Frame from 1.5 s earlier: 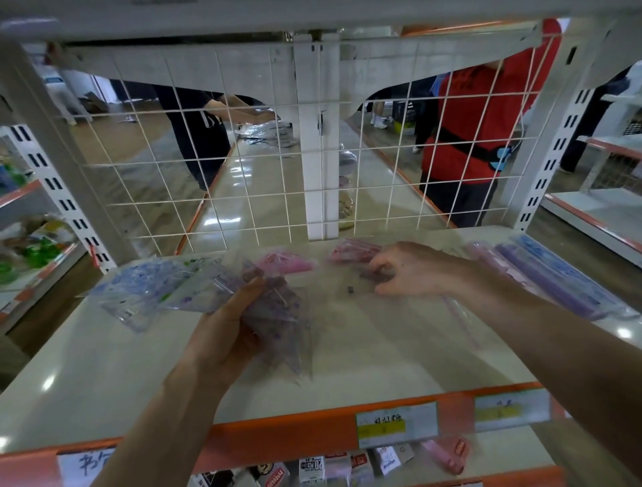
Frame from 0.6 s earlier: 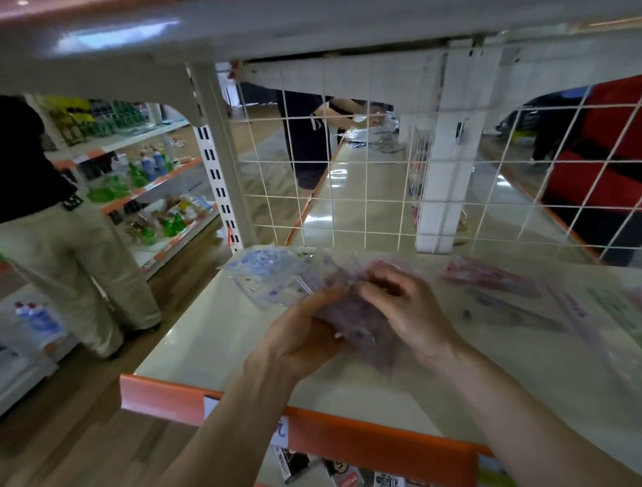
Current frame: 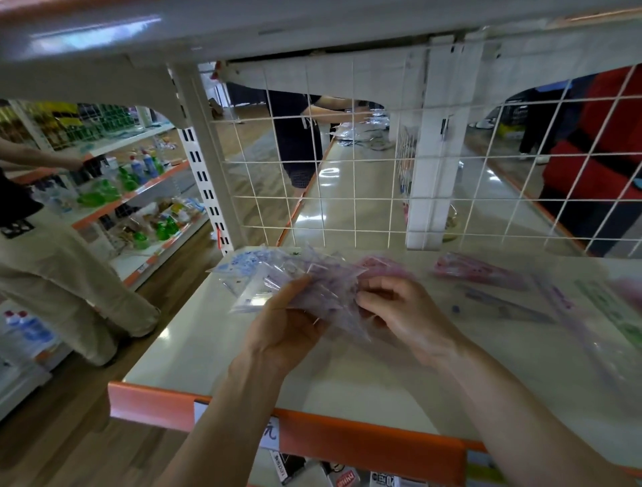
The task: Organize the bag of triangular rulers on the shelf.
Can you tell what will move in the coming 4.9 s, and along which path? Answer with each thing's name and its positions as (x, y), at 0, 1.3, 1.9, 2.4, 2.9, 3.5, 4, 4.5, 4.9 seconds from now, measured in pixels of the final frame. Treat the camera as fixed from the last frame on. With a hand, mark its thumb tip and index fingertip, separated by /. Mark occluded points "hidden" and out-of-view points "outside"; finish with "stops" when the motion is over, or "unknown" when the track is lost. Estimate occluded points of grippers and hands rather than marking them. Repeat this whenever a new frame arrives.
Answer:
bunch of clear purple triangular rulers: (321, 293) (317, 284) (350, 307) (387, 302) (363, 295) (379, 308) (385, 315) (378, 316) (384, 311)
clear purple triangular ruler: hidden (337, 266) (379, 276) (479, 275) (484, 301) (488, 305) stops
clear purple triangular ruler: hidden hidden hidden hidden hidden hidden (360, 258) (418, 242) (420, 286)
left hand: (317, 280)/(326, 267) (320, 282)/(341, 277) (352, 292)/(367, 288) (392, 282)/(404, 280) (370, 280)/(379, 276) (388, 294)/(403, 291) (378, 276)/(410, 282) (384, 275)/(409, 285) (376, 284)/(402, 280)
right hand: (355, 296)/(348, 296) (330, 296)/(334, 281) (401, 292)/(378, 263) (482, 288)/(473, 269) (501, 310)/(494, 298) (372, 258)/(372, 232) (358, 243)/(357, 238) (413, 217)/(407, 225) (393, 263)/(382, 258)

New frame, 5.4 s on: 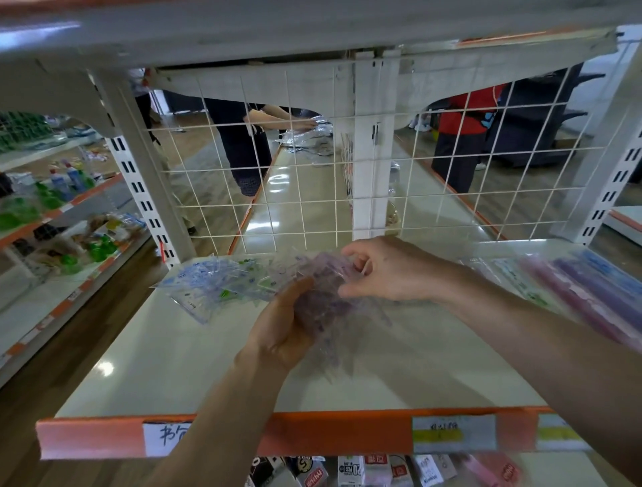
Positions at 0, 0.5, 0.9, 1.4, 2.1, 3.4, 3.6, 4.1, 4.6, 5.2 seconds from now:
bunch of clear purple triangular rulers: (321, 301) (326, 299) (326, 300) (315, 303) (314, 305) (316, 307) (324, 310) (321, 303) (270, 271) (286, 324)
clear purple triangular ruler: (349, 276) (360, 270) (363, 272) (415, 271) (418, 287) (418, 265) (427, 281) (430, 283) stops
left hand: (320, 281)/(335, 267) (320, 278)/(330, 262) (325, 278)/(337, 263) (317, 277)/(326, 264) (319, 275)/(325, 264) (326, 279)/(331, 270) (326, 282)/(333, 270) (328, 272)/(339, 265) (299, 279)/(303, 275) (313, 304)/(329, 309)
right hand: (335, 293)/(340, 268) (355, 283)/(356, 262) (368, 283)/(372, 268) (439, 284)/(418, 271) (440, 295)/(423, 284) (441, 271)/(446, 274) (449, 290)/(456, 284) (359, 280)/(363, 282) (295, 303)/(296, 294) (300, 293)/(297, 282)

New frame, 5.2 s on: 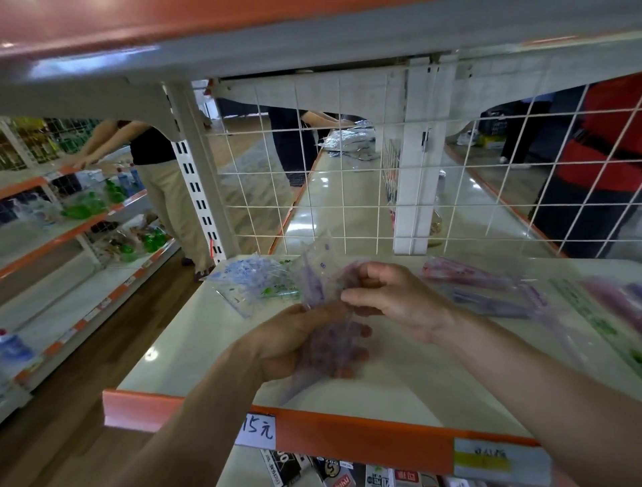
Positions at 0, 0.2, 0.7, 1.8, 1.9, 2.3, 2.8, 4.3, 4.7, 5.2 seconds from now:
bunch of clear purple triangular rulers: (326, 326) (328, 326) (324, 317) (278, 317) (273, 318) (286, 319) (327, 312) (370, 295) (365, 299) (361, 302)
clear purple triangular ruler: (331, 273) (345, 281) (357, 271) (361, 300) (356, 305) (356, 302) (391, 306) stops
clear purple triangular ruler: hidden hidden hidden hidden hidden hidden (344, 255) (469, 279) (464, 296) (461, 297)
left hand: (355, 310)/(370, 315) (361, 330)/(375, 325) (348, 300)/(362, 292) (299, 287)/(307, 286) (294, 287)/(302, 287) (313, 293)/(321, 286) (356, 317)/(365, 305) (400, 279)/(409, 276) (396, 286)/(394, 283) (389, 284)/(391, 284)
right hand: (341, 297)/(338, 286) (352, 279)/(357, 278) (376, 262)/(377, 260) (374, 309)/(378, 294) (366, 314)/(369, 299) (368, 309)/(367, 289) (354, 237)/(350, 237) (473, 295)/(461, 269) (454, 310)/(456, 293) (463, 314)/(453, 295)

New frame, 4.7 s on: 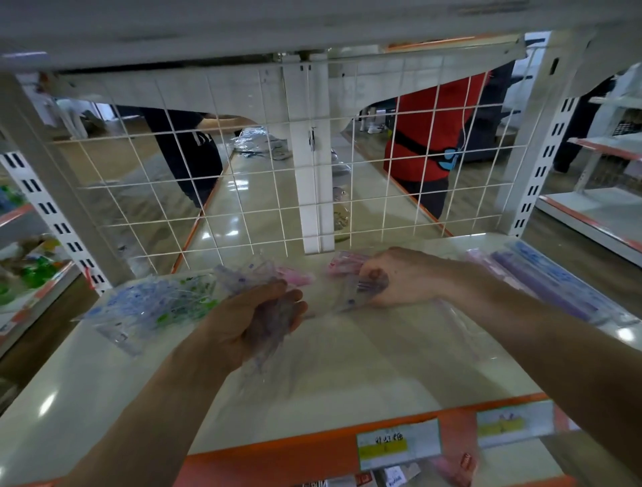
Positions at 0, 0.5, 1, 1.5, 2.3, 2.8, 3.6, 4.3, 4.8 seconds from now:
bunch of clear purple triangular rulers: (263, 311) (261, 315) (262, 304) (236, 318) (222, 322) (196, 326) (165, 329) (204, 327) (215, 334)
clear purple triangular ruler: (361, 289) (360, 290) (352, 297) (342, 305) stops
clear purple triangular ruler: hidden hidden hidden (242, 279) (246, 288) (235, 287) (245, 318) (248, 323) (248, 323)
left hand: (294, 291)/(292, 289) (289, 290)/(289, 290) (284, 272)/(291, 275) (263, 297)/(271, 281) (250, 293)/(252, 289) (218, 291)/(215, 290) (190, 298)/(192, 296) (235, 298)/(238, 297) (243, 299)/(249, 299)
right hand: (357, 303)/(359, 286) (365, 305)/(357, 287) (270, 288)/(281, 272) (281, 271)/(280, 264) (278, 278)/(270, 278) (257, 299)/(271, 273) (269, 321)/(268, 292) (254, 263)/(250, 269) (268, 266)/(254, 265)

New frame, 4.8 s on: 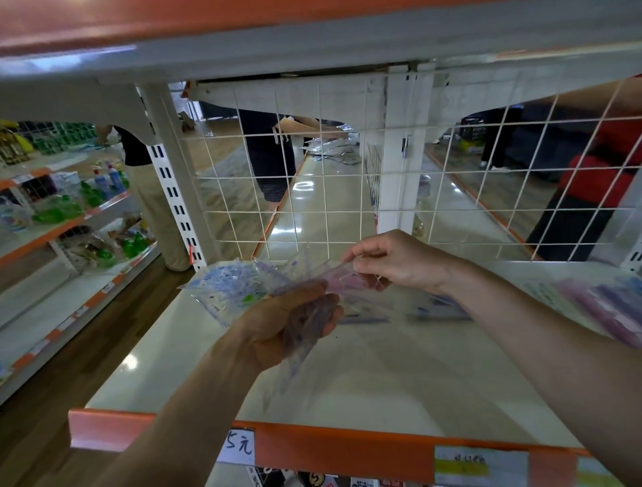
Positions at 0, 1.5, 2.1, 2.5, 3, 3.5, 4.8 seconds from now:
bunch of clear purple triangular rulers: (304, 319) (283, 311) (258, 314) (302, 304) (352, 302) (337, 300) (262, 310)
clear purple triangular ruler: (339, 276) (360, 266) (339, 309) (354, 315) hidden hidden hidden
clear purple triangular ruler: hidden hidden hidden hidden (384, 270) (394, 273) (342, 306)
left hand: (331, 292)/(337, 292) (306, 283)/(309, 282) (281, 284)/(285, 286) (318, 272)/(323, 273) (378, 282)/(384, 269) (364, 292)/(366, 285) (279, 290)/(284, 290)
right hand: (353, 265)/(340, 261) (355, 272)/(336, 258) (348, 323)/(332, 287) (326, 275)/(328, 281) (375, 279)/(381, 276) (400, 258)/(393, 234) (349, 314)/(355, 295)

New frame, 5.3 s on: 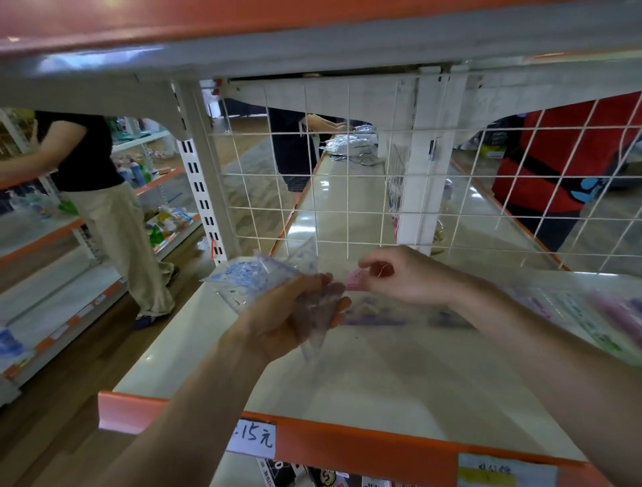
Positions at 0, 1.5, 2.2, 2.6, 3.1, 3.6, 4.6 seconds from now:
bunch of clear purple triangular rulers: (311, 301) (398, 305) (378, 302) (381, 303) (375, 300) (350, 296) (368, 291)
clear purple triangular ruler: hidden (455, 271) (467, 302) (466, 305) (493, 314) stops
clear purple triangular ruler: hidden hidden hidden hidden hidden (381, 267) (434, 291)
left hand: (328, 285)/(335, 284) (429, 282)/(432, 284) (408, 284)/(423, 288) (407, 285)/(419, 291) (403, 285)/(410, 290) (372, 278)/(385, 284) (392, 277)/(394, 274)
right hand: (354, 281)/(354, 267) (440, 297)/(428, 247) (472, 324)/(453, 291) (468, 328)/(453, 300) (406, 270)/(405, 273) (398, 270)/(396, 270) (430, 265)/(414, 250)

